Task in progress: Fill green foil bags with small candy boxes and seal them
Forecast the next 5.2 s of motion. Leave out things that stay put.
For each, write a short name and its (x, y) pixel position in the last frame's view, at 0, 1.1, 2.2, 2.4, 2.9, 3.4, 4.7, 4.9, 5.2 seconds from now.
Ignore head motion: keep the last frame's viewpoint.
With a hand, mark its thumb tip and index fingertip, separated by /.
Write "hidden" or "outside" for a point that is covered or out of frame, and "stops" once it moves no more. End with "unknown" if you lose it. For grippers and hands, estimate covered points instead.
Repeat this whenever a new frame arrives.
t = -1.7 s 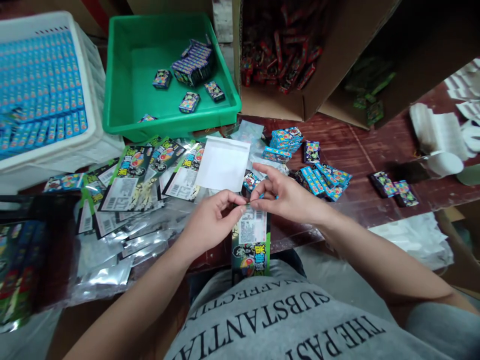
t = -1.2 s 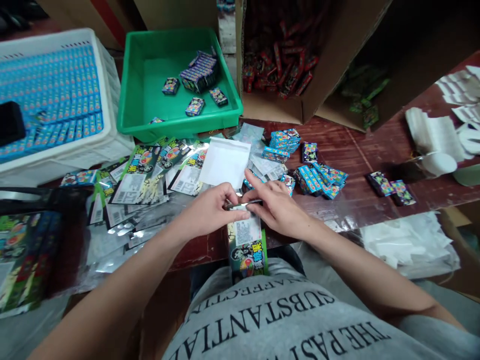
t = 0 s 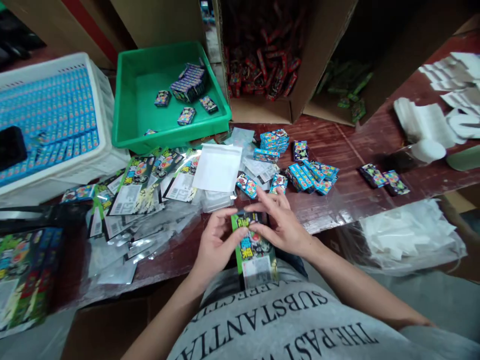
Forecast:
green foil bag: (253, 250) (251, 241) (251, 241) (244, 244) (23, 315) outside (18, 254) stops
green foil bag: hidden hidden hidden hidden hidden hidden (184, 234) (214, 204) (234, 212)
left hand: (244, 228)/(234, 211) (237, 210)/(236, 210) (244, 213)/(244, 213) (242, 215)/(243, 214) (98, 270)/(82, 232) outside (205, 236)/(212, 216) (216, 198)/(218, 197) (226, 207)/(225, 209)
right hand: (252, 230)/(259, 190) (262, 209)/(276, 166) (257, 213)/(259, 211) (253, 210)/(252, 202) (148, 216)/(154, 200) (137, 234)/(130, 200) (214, 221)/(213, 225) (231, 184)/(233, 171) (243, 199)/(244, 194)

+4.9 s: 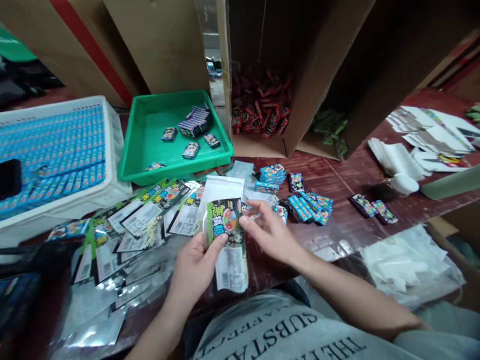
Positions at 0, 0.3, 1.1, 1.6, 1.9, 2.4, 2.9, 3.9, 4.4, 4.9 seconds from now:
green foil bag: (228, 244) (244, 249) (247, 238) stops
blue candy box: (266, 187) (266, 187) (267, 186) (283, 239) (290, 247) (294, 250) (294, 253) hidden (289, 238) (289, 238)
purple candy box: (297, 183) (297, 183) (297, 181) (318, 244) (313, 253) (317, 240) (309, 242) hidden (305, 241) (305, 241)
red candy box: hidden hidden hidden hidden hidden hidden hidden hidden (250, 131) (320, 244)
green candy box: hidden hidden hidden hidden hidden hidden hidden hidden (327, 146) (338, 153)
left hand: (227, 235)/(227, 232) (234, 242)/(232, 243) (262, 190)/(262, 181) (284, 234)/(271, 235) (279, 268)/(293, 253) (299, 262)/(299, 234) (296, 262)/(302, 234) (281, 109)/(280, 101) (267, 124)/(262, 126) (342, 240)/(331, 226)
right hand: (242, 221)/(242, 207) (251, 233)/(250, 227) (294, 186)/(290, 171) (319, 260)/(326, 242) (329, 272)/(317, 241) (319, 248)/(318, 225) (324, 235)/(323, 229) unknown

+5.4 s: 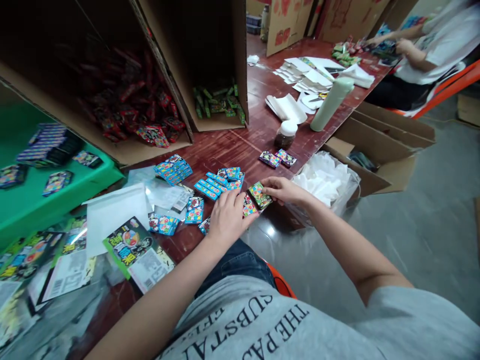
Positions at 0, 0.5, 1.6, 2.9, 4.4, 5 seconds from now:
green foil bag: (140, 258) (149, 251) (176, 293) (185, 272) (181, 281) (169, 276)
blue candy box: (206, 226) (206, 226) (215, 237) hidden hidden hidden
purple candy box: (227, 223) (227, 223) (230, 227) (213, 242) hidden hidden
red candy box: (248, 206) (249, 203) (249, 203) (252, 207) (217, 255) hidden
green candy box: (260, 195) (263, 195) (256, 193) (259, 201) (215, 251) (183, 243)
left hand: (256, 214)/(248, 197) (144, 294)/(177, 250) (201, 285)/(186, 249) (209, 266)/(198, 236) (207, 283)/(196, 247) (192, 270)/(170, 241)
right hand: (263, 191)/(260, 184) (265, 206)/(252, 187) (226, 252)/(205, 230) (259, 222)/(242, 196) (229, 263)/(207, 240) (203, 254)/(171, 232)

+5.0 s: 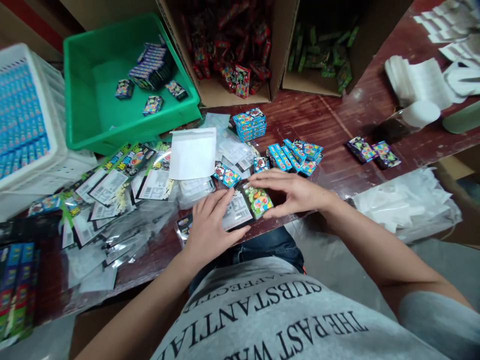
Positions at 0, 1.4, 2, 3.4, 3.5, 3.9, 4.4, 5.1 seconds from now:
green foil bag: (217, 218) (228, 229) (229, 229) (220, 221) stops
white sticker sheet: (193, 154) (193, 154) (193, 154) (174, 123) (183, 142) (197, 143) (184, 151) (184, 153)
left hand: (245, 225)/(236, 191) (198, 195)/(199, 194) (200, 189)/(203, 188) (169, 131)/(155, 116) (166, 130)/(164, 121) (173, 125)/(171, 120) (156, 128)/(164, 135) (148, 118)/(156, 132)
right hand: (266, 218)/(248, 184) (222, 191)/(222, 177) (214, 187)/(212, 184) (165, 140)/(147, 112) (175, 127)/(162, 94) (200, 115)/(208, 115) (195, 104)/(196, 106) (175, 107)/(184, 107)

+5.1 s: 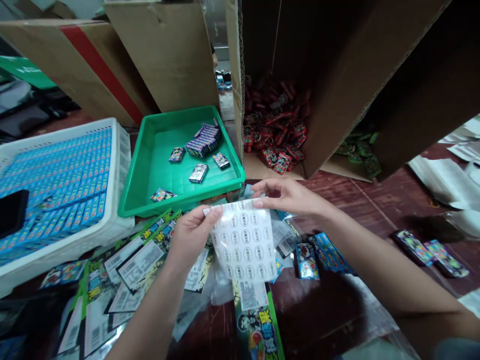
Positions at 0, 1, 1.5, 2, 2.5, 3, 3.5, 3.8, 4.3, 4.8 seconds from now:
green foil bag: (257, 318) (257, 318) (257, 318) (257, 318) (257, 318) (260, 311) (261, 307) (271, 338) (276, 354) (244, 288)
white sticker sheet: (244, 242) (241, 220) (247, 225) (243, 225) (241, 221) (245, 225) stops
left hand: (223, 211)/(221, 219) (232, 203)/(228, 205) (243, 216)/(239, 214) (239, 204)/(235, 205) (229, 202)/(229, 203) (244, 275)/(244, 264) (249, 282)/(244, 264) (260, 305)/(258, 297) (272, 339)/(269, 318) (220, 343)/(209, 299)
right hand: (254, 207)/(253, 199) (260, 198)/(253, 177) (250, 215)/(246, 177) (254, 204)/(251, 175) (251, 198)/(254, 157) (262, 260)/(257, 214) (268, 261)/(271, 215) (273, 306)/(266, 244) (272, 319)/(267, 281) (321, 326)/(341, 264)

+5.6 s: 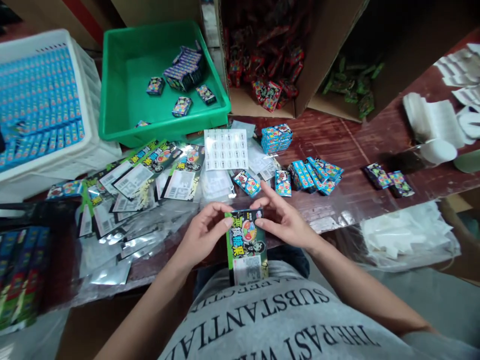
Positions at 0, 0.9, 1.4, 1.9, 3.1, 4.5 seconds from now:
green foil bag: (247, 248) (219, 262) (239, 249) (192, 268) hidden hidden
green foil bag: hidden hidden hidden hidden (121, 186) (240, 222)
left hand: (231, 220)/(230, 216) (223, 216)/(224, 216) (232, 216)/(234, 214) (216, 239)/(199, 210) (144, 170)/(146, 166) (234, 213)/(229, 215)
right hand: (259, 225)/(261, 182) (239, 208)/(251, 177) (244, 213)/(246, 214) (210, 210)/(211, 206) (124, 189)/(119, 172) (244, 205)/(248, 206)

